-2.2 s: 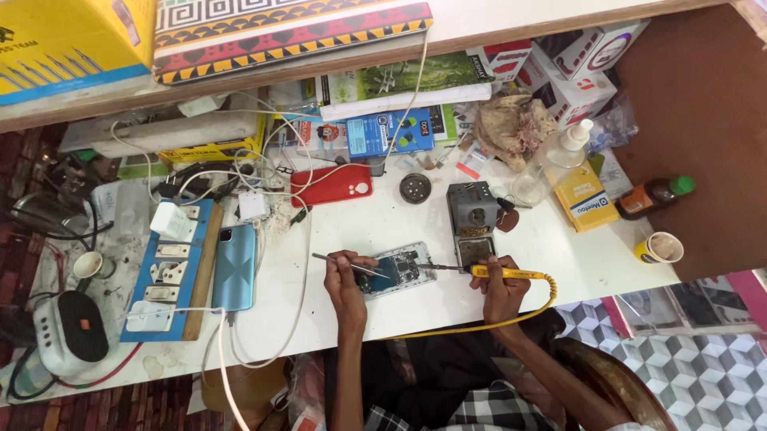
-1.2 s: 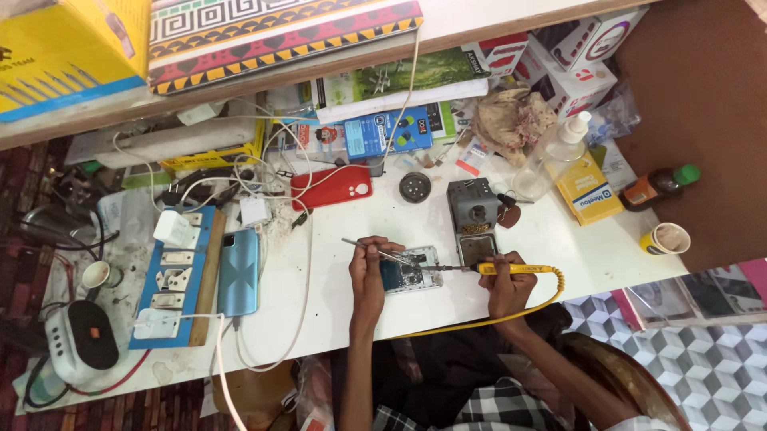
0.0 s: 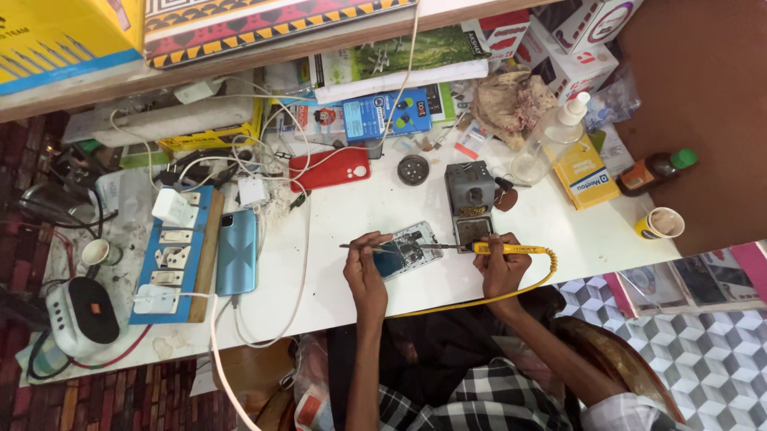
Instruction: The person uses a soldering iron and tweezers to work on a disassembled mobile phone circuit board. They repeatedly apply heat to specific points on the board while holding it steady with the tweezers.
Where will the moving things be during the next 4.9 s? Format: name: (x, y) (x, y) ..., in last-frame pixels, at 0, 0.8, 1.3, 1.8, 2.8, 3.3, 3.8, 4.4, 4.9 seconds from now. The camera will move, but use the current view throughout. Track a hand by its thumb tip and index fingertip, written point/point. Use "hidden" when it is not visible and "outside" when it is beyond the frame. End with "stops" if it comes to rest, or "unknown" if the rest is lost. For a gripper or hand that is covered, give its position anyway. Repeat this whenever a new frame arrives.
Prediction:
left hand: (366, 244)/(378, 236) (381, 241)/(392, 234) (380, 243)/(392, 236) (379, 243)/(394, 239) (377, 244)/(388, 237) (369, 243)/(371, 228) (361, 243)/(376, 237) (367, 241)/(378, 238) (365, 229)/(377, 227)

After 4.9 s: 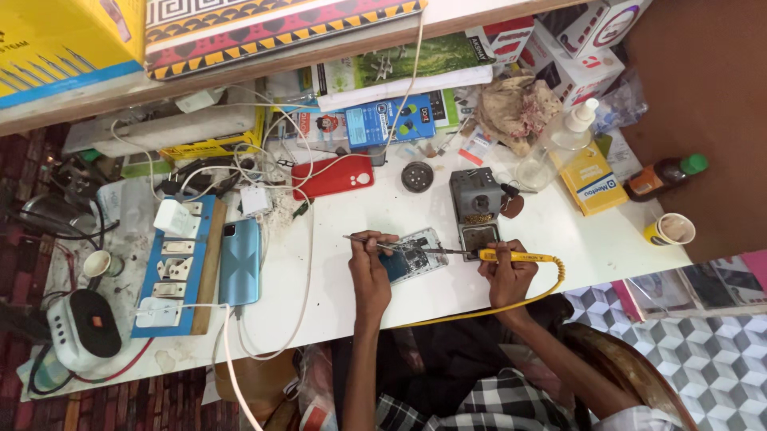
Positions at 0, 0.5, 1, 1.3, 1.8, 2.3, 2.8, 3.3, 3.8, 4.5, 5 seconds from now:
yellow soldering iron: (487, 254) (487, 255) (488, 255) (488, 254) (489, 256) (489, 255) (490, 255) (489, 255) (497, 242) (492, 256) (491, 256)
metal tweezers: (375, 243) (376, 251) (383, 251) stops
left hand: (371, 237)/(382, 236) (372, 246)/(382, 243) (379, 250)/(387, 239) (384, 250)/(397, 253) (379, 251)/(394, 252) (380, 250)/(393, 252) (378, 250)/(389, 252) (383, 247)/(395, 253) stops
right hand: (503, 242)/(489, 249) (503, 243)/(490, 251) (504, 241)/(490, 251) (504, 242)/(491, 251) (510, 242)/(495, 252) (510, 242)/(493, 250) (512, 244)/(496, 252) (508, 241)/(493, 252) (508, 244)/(503, 239) (509, 241)/(494, 253) (510, 241)/(495, 253)

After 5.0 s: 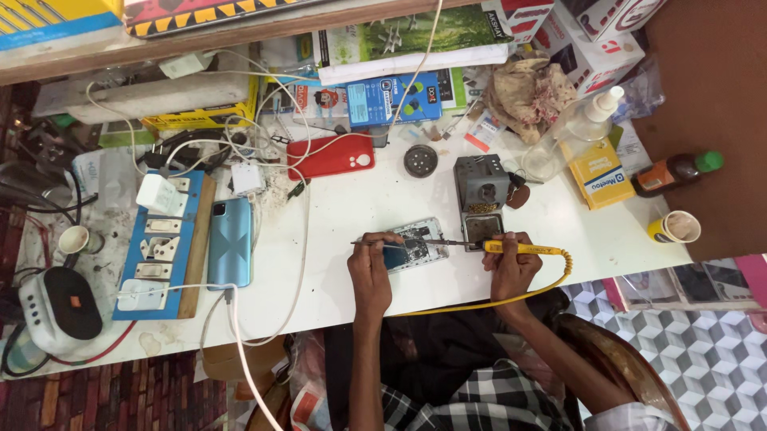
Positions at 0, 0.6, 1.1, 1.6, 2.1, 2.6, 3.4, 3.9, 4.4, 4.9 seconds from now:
yellow soldering iron: (491, 247) (492, 246) (494, 244) (491, 243) (490, 242) (492, 249) (515, 256) (530, 297) (508, 308) (502, 235)
metal tweezers: (379, 244) (380, 244) (378, 243) (382, 243) (379, 241) (377, 249) (388, 250) (390, 256) (319, 246) (353, 248)
left hand: (377, 239)/(394, 240) (377, 238)/(395, 239) (377, 238)/(390, 237) (375, 241)/(394, 241) (377, 236)/(393, 240) (376, 246)/(392, 246) (391, 249)/(407, 249) (394, 253)/(412, 254) (320, 240)/(344, 239) (390, 268)/(354, 250)
right hand: (512, 232)/(495, 243) (512, 231)/(497, 242) (514, 231)/(499, 240) (509, 230)/(494, 239) (508, 229)/(494, 237) (513, 241)/(498, 245) (504, 264)/(518, 248) (496, 320)/(525, 290) (477, 341)/(497, 293) (524, 220)/(498, 231)

